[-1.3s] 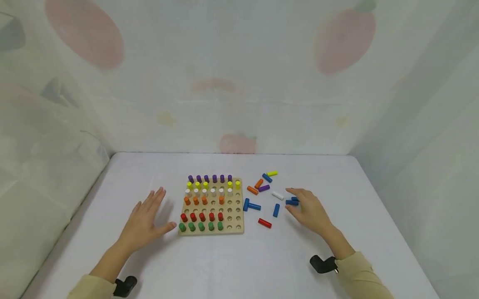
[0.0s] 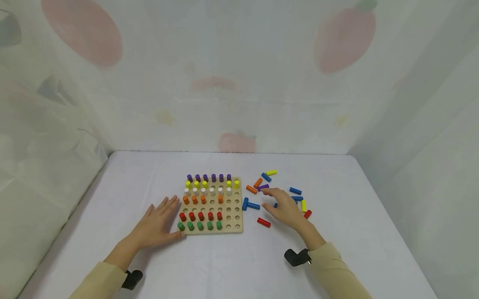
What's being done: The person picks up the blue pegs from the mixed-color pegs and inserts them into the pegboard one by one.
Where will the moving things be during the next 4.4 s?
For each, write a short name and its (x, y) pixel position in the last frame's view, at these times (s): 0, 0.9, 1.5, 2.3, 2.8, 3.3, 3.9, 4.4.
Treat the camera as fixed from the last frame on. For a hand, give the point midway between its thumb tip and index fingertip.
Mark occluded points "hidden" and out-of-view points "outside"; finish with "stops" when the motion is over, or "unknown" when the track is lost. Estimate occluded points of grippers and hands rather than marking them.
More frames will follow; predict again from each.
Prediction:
blue peg: (254, 206) (254, 206) (253, 205) (253, 206) (253, 204) (250, 200) (239, 197) (224, 198)
right hand: (257, 198) (250, 202) (248, 205) (246, 207) (245, 206) (242, 201) (232, 198) (218, 200)

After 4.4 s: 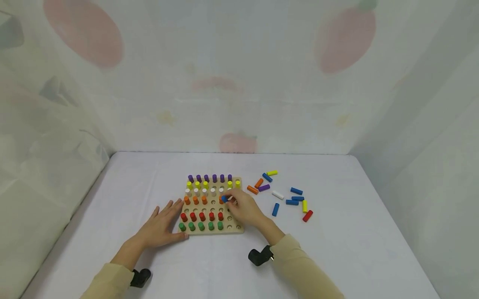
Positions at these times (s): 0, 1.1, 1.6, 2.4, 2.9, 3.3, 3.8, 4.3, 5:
blue peg: (225, 199) (203, 200) (195, 202) (188, 205) (186, 205) stops
right hand: (219, 201) (194, 202) (187, 203) (179, 206) (178, 206) (178, 206) (178, 207) (178, 207) (177, 202)

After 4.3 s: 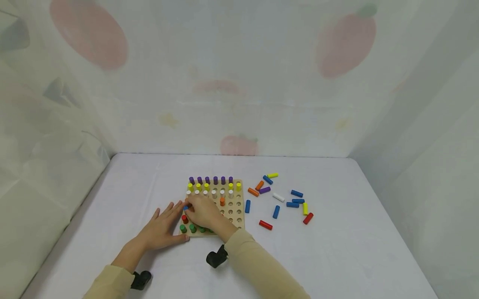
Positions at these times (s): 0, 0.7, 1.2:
right hand: (178, 209) (178, 203) (187, 197)

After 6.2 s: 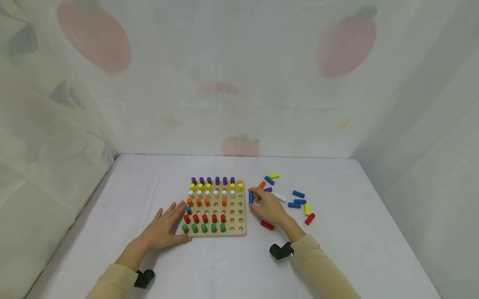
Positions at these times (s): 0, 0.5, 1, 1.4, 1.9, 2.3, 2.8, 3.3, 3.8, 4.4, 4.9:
blue peg: (251, 198) (251, 195) (249, 194) (244, 191) (232, 191) (223, 194) (213, 199) (205, 202) (200, 203) (197, 205) (197, 206)
right hand: (243, 199) (243, 197) (242, 196) (237, 192) (224, 191) (215, 195) (205, 200) (197, 203) (192, 205) (190, 207) (190, 208)

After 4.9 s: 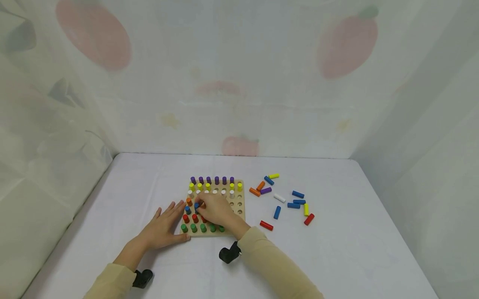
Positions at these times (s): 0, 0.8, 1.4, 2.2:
right hand: (189, 208) (189, 209) (188, 208) (200, 204)

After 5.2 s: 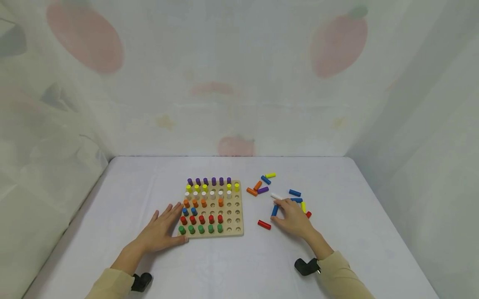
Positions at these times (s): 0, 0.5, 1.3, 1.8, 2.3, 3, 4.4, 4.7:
blue peg: (275, 210) (274, 211) (274, 209) (270, 207) (264, 202) (249, 198) (229, 198) (223, 197)
right hand: (268, 212) (268, 213) (266, 211) (263, 207) (256, 203) (242, 200) (222, 199) (215, 197)

